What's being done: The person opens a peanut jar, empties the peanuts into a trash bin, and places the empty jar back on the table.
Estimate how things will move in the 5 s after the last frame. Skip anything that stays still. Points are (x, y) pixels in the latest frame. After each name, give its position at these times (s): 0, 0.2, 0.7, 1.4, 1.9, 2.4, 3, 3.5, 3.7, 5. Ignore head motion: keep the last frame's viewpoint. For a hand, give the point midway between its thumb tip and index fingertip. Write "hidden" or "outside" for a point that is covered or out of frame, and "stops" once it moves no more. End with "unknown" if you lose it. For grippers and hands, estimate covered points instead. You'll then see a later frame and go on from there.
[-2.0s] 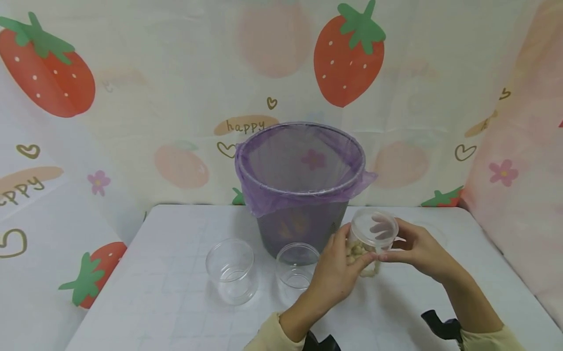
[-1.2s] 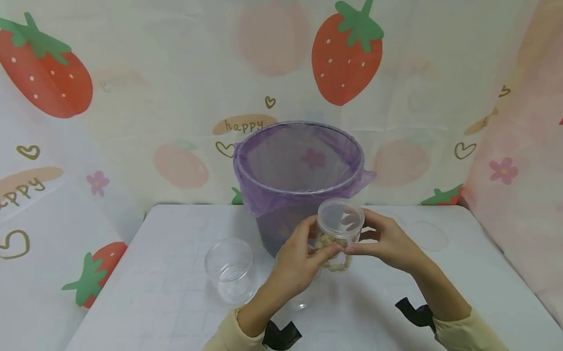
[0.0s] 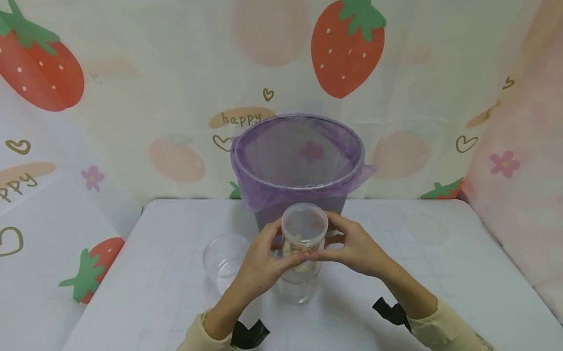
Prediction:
clear plastic jar: (303, 244) (301, 245) (308, 250) (305, 253) (307, 255) (307, 259) (308, 267) (305, 255) (308, 260) (303, 252)
clear round jar lid: (304, 223) (303, 224) (313, 231) (310, 229) (310, 232) (311, 233) (313, 243) (306, 234) (311, 243) (306, 232)
peanuts: (300, 260) (299, 261) (305, 264) (304, 269) (305, 273) (304, 276) (302, 280) (306, 272) (306, 275) (301, 268)
left hand: (297, 231) (298, 232) (305, 239) (304, 238) (304, 242) (306, 241) (307, 247) (306, 244) stops
right hand: (304, 230) (305, 232) (313, 226) (297, 228) (298, 233) (298, 231) (301, 247) (292, 235) (297, 242) (294, 231)

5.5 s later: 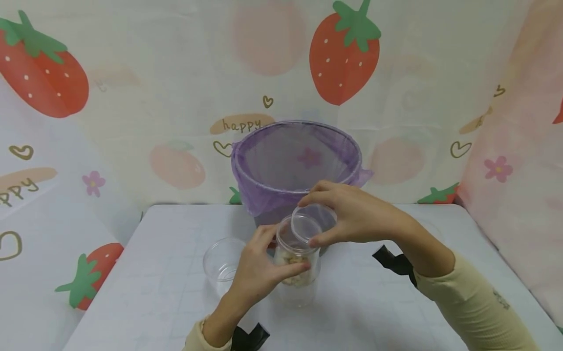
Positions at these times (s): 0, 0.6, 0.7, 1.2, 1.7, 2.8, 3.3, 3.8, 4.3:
clear round jar lid: (313, 223) (317, 222) (317, 222) (323, 219) (341, 219) (377, 229) (381, 233) (383, 239) (384, 250)
right hand: (301, 222) (302, 221) (302, 221) (308, 219) (325, 217) (359, 226) (362, 228) (365, 235) (369, 243)

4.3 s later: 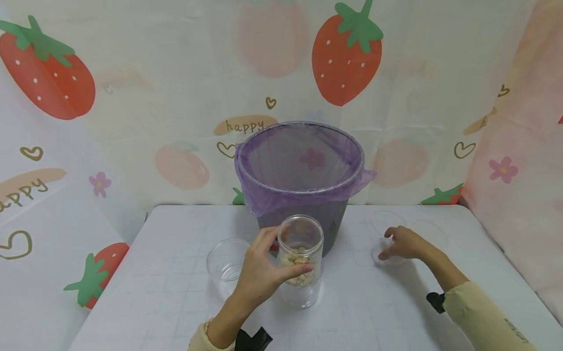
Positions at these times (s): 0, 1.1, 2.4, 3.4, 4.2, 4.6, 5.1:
clear plastic jar: (300, 252) (302, 253) (300, 252) (300, 253) (296, 253) (284, 240) (242, 196)
peanuts: (299, 268) (300, 268) (300, 269) (299, 270) (295, 270) (282, 260) (241, 219)
left hand: (298, 242) (300, 244) (298, 243) (296, 242) (292, 242) (278, 230) (240, 188)
right hand: (372, 244) (371, 248) (379, 181) (350, 158) stops

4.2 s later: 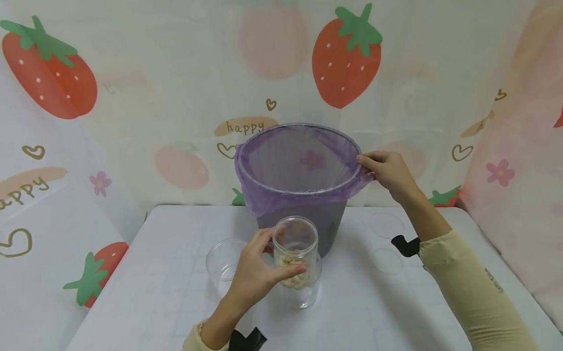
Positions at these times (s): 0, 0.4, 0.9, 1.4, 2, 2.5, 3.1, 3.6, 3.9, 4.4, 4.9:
clear plastic jar: (296, 253) (283, 240) (242, 196) (214, 156) (210, 142) (215, 138) (218, 138) (220, 137) (221, 135) (221, 133) (228, 133)
peanuts: (295, 270) (281, 260) (241, 218) (213, 178) (204, 164) (214, 155) (227, 145) (227, 147) (232, 148) (236, 147) (245, 147)
left hand: (292, 242) (278, 230) (241, 188) (215, 144) (217, 133) (224, 140) (233, 141) (234, 142) (236, 142) (236, 137) (243, 139)

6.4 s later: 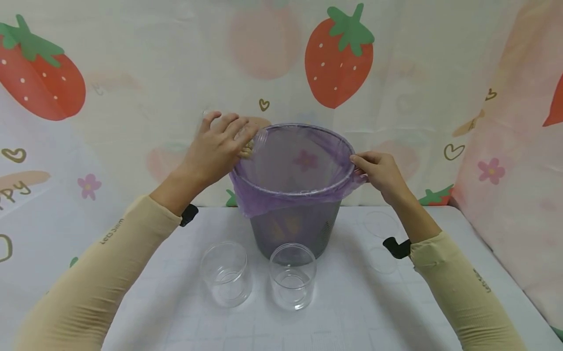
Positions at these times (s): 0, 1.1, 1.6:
clear plastic jar: (233, 135) (245, 136) (238, 132)
left hand: (247, 138) (257, 145) (252, 146)

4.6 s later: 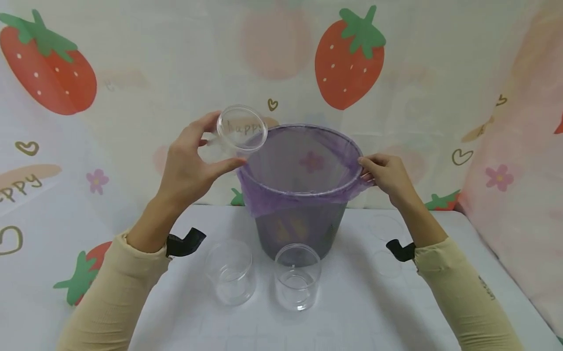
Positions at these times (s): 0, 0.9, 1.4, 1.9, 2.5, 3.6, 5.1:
clear plastic jar: hidden (240, 162) (246, 176) (287, 217) (330, 263) (358, 289) (353, 274)

